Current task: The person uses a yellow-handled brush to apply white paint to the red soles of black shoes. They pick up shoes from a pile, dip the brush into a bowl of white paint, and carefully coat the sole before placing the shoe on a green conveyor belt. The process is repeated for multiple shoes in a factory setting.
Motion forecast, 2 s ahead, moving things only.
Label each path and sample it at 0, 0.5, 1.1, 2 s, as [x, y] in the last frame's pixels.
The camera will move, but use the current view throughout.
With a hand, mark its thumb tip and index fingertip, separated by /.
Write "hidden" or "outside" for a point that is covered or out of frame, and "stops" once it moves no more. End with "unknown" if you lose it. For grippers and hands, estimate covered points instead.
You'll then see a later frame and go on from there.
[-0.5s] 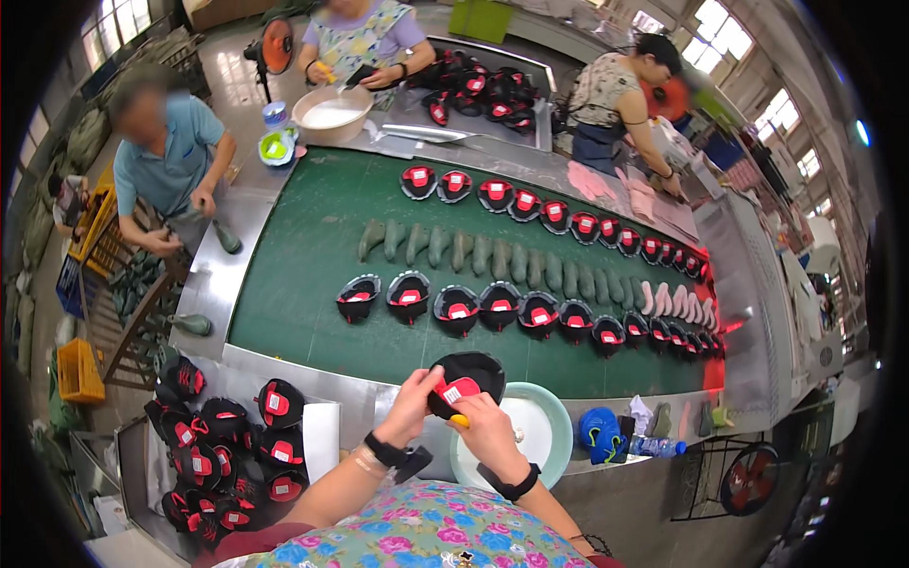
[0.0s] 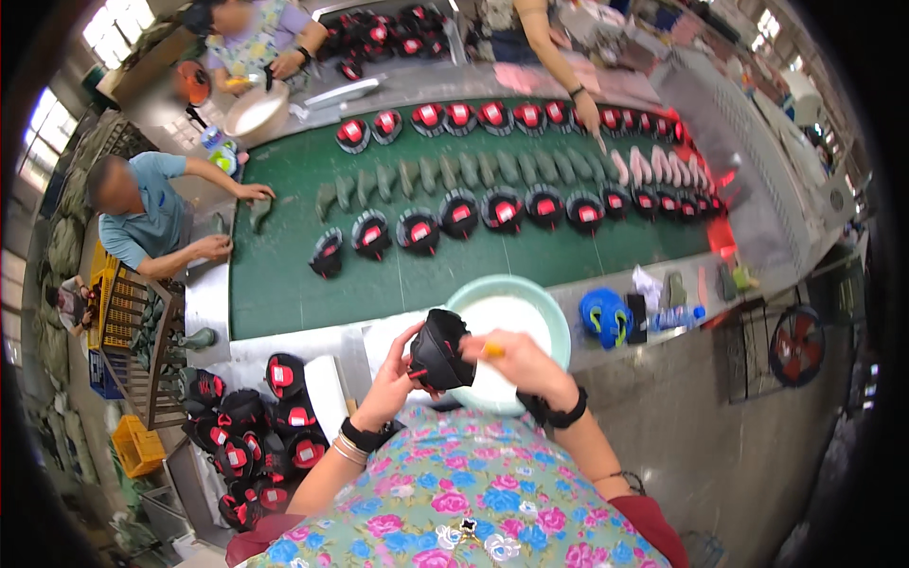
black and red shoe upper: [440, 352] [442, 389] [469, 371] [431, 377]
yellow-handled brush: [487, 349] [518, 357] [527, 353] [482, 338]
left hand: [427, 372]/[422, 326] [422, 402]/[424, 367] [447, 374]/[452, 345] [413, 350]/[441, 352]
right hand: [468, 360]/[471, 350] [512, 359]/[517, 353] [523, 352]/[529, 351] [476, 348]/[478, 337]

